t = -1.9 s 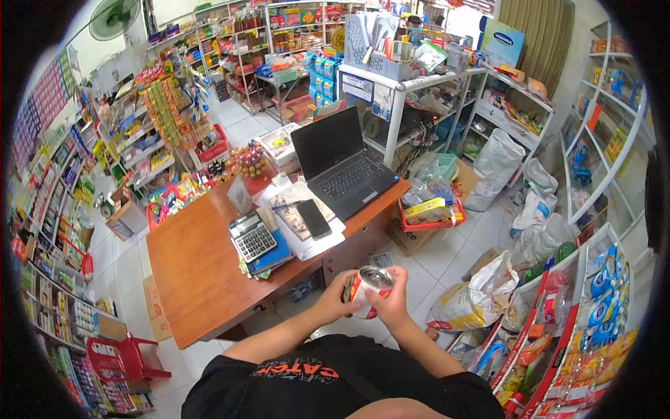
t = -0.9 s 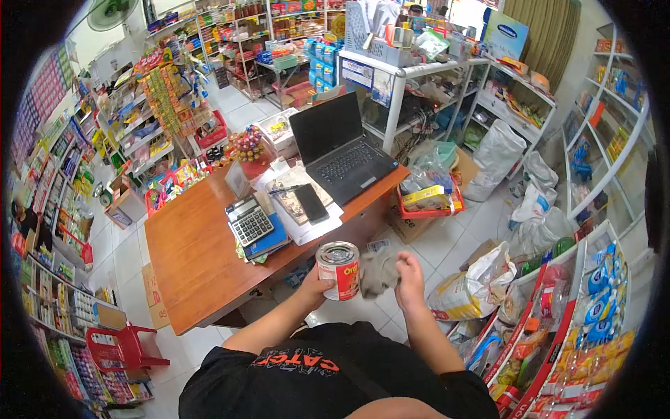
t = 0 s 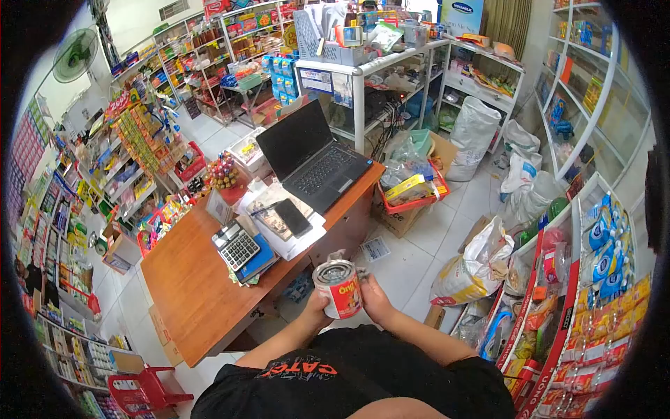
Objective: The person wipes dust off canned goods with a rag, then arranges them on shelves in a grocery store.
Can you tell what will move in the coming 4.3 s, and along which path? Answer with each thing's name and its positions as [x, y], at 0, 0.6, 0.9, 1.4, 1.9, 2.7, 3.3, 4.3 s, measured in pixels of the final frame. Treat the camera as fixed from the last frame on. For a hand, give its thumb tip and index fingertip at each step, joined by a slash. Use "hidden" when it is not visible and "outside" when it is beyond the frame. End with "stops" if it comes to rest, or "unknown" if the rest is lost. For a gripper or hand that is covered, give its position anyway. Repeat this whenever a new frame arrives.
red-labelled condensed milk can: [338, 288] [359, 301] [386, 284] [601, 320] hidden hidden hidden hidden
grey rag: [348, 262] [363, 266] [371, 269] [407, 271] [383, 263] [379, 268] [383, 277] [395, 277]
left hand: [325, 298]/[345, 273] [356, 283]/[372, 284] [378, 277]/[375, 276] [407, 274]/[408, 271] [383, 258]/[385, 252] [379, 262]/[382, 260] [383, 270]/[385, 269] [398, 270]/[398, 270]
right hand: [356, 279]/[350, 268] [374, 317]/[367, 275] [394, 300]/[411, 270] [584, 315]/[607, 321] unknown

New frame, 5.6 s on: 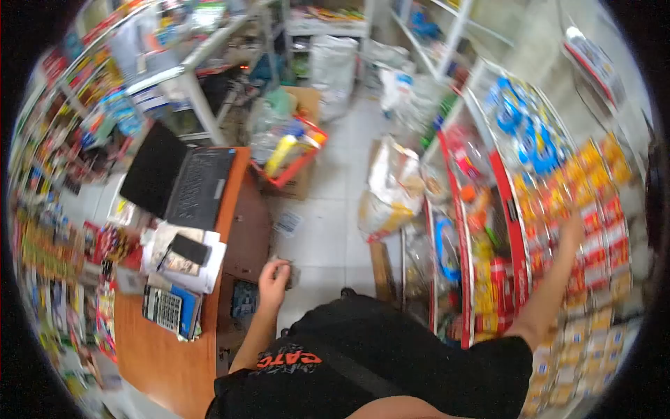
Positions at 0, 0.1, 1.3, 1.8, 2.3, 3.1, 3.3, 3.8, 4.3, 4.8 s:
red-labelled condensed milk can: hidden hidden [584, 214] [336, 268] [246, 308] [195, 358] [195, 361] [207, 335] [263, 362] [258, 349]
grey rag: [285, 274] [288, 271] [290, 271] hidden hidden [190, 346] [184, 347] [211, 322] [220, 350] [234, 364]
left hand: [286, 269]/[287, 266] [288, 267]/[287, 264] [286, 267]/[288, 262] [333, 293]/[319, 243] [224, 326]/[246, 289] [211, 366]/[181, 347] [212, 371]/[179, 349] [216, 342]/[192, 317] [285, 382]/[234, 344] [266, 356]/[233, 353]
right hand: [562, 219]/[571, 204] [563, 218]/[571, 204] [579, 212]/[590, 216] [346, 290]/[354, 267] [273, 306]/[247, 286] [188, 355]/[184, 349] [181, 352]/[179, 347] [222, 343]/[213, 329] [245, 352]/[210, 330] [274, 360]/[227, 338]

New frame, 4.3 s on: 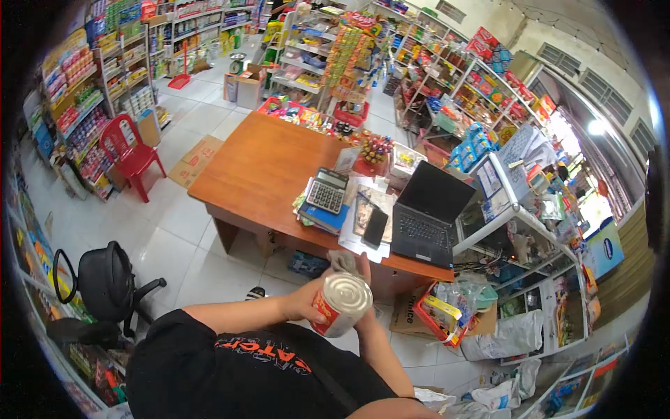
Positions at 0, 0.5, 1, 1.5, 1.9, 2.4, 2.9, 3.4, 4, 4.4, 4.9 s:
red-labelled condensed milk can: [340, 304] [338, 298] [390, 302] [376, 298] [367, 280] [365, 315] outside hidden hidden hidden hidden
grey rag: [342, 263] [322, 270] [368, 316] [387, 263] [384, 282] [381, 304] [378, 324] [373, 334] [367, 339] [360, 332] [356, 335]
left hand: [324, 322]/[352, 279] [329, 303]/[330, 271] [363, 342]/[372, 335] [379, 265]/[390, 259] [369, 267]/[371, 283] [367, 287]/[369, 316] [395, 309]/[395, 320] [386, 326]/[386, 334] [381, 331]/[381, 337] [374, 325]/[375, 331] [369, 331]/[370, 335]
right hand: [344, 287]/[359, 257] [343, 315]/[362, 276] [390, 309]/[409, 297] [358, 305]/[396, 299] [340, 280]/[382, 287] [343, 303]/[372, 327] outside unknown

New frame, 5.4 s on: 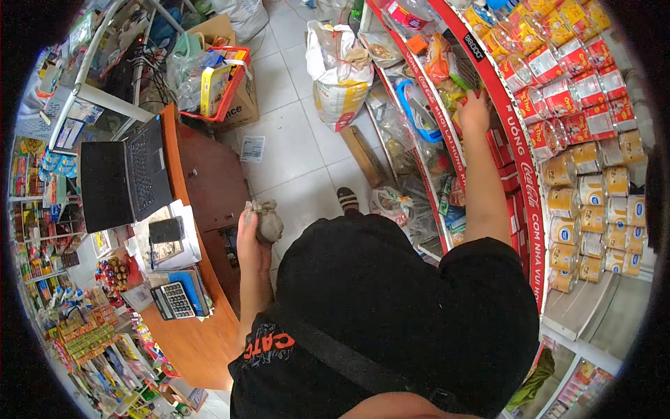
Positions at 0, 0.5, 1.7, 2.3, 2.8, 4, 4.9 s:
grey rag: [267, 222] [266, 213] hidden [226, 287] hidden [224, 287] [260, 301]
yellow and red carton: [466, 108] [462, 88] [277, 258] [284, 299] [263, 321] [278, 292] [229, 260]
left hand: [252, 213]/[257, 204] [257, 205]/[259, 198] [227, 275]/[226, 245] [222, 280]/[245, 269] [227, 303]/[240, 302] [240, 341]/[238, 284] [258, 309]/[255, 284]
right hand: [458, 105]/[469, 92] [452, 104]/[450, 84] [246, 243]/[246, 255] [237, 294]/[220, 288] [229, 333]/[217, 324] [243, 283]/[219, 289] [288, 294]/[272, 319]

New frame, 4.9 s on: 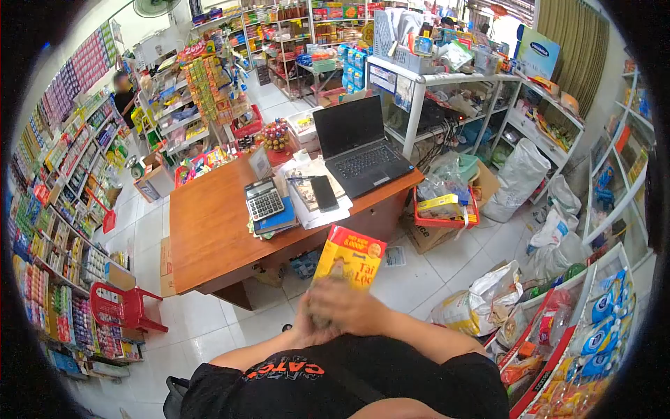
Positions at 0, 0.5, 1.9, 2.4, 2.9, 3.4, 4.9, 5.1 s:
grey rag: [328, 296] [309, 309] [377, 249] [371, 261] [367, 271] [363, 279] hidden hidden
yellow and red carton: [348, 267] [343, 267] [322, 255] [342, 261] [313, 264] [320, 265] [332, 293] [327, 289]
left hand: [303, 291]/[336, 290] [317, 281]/[348, 288] [282, 286]/[327, 275] [297, 302]/[298, 247] [308, 299]/[266, 241] [321, 295]/[289, 242] [320, 303]/[313, 269] [315, 291]/[309, 265]
right hand: [334, 317]/[317, 307] [322, 306]/[305, 297] [364, 261]/[378, 246] [356, 295]/[363, 246] [351, 265]/[322, 259] [361, 267]/[347, 260] [351, 268]/[335, 258] [341, 287]/[346, 252]

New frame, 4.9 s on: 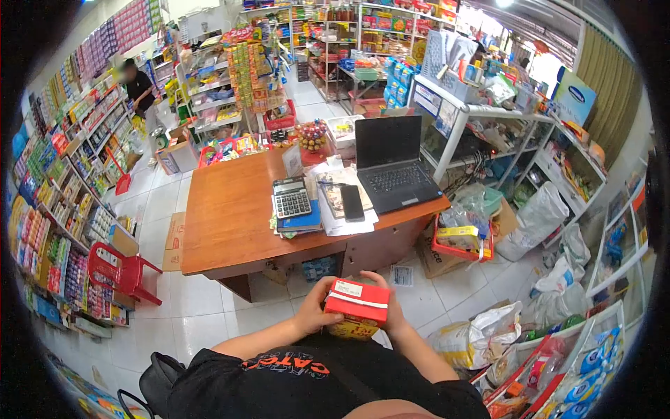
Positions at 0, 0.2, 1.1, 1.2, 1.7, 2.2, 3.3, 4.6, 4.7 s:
yellow and red carton: [356, 308] [352, 304] [361, 307] [362, 310] [367, 309] [354, 267] [350, 366] [399, 350] [399, 344]
left hand: [344, 317]/[341, 281] [340, 304]/[336, 276] [336, 287]/[343, 289] [340, 287]/[350, 290] [348, 290]/[355, 291] [345, 279]/[359, 295] [373, 353]/[367, 356] [394, 338]/[420, 329] [405, 330]/[423, 320]
right hand: [379, 286]/[364, 273] [367, 303]/[376, 270] [366, 311]/[385, 280] [367, 312]/[387, 282] [372, 310]/[398, 287] [341, 297]/[387, 266] [371, 344]/[388, 343] [421, 341]/[425, 329] [420, 335]/[426, 324]

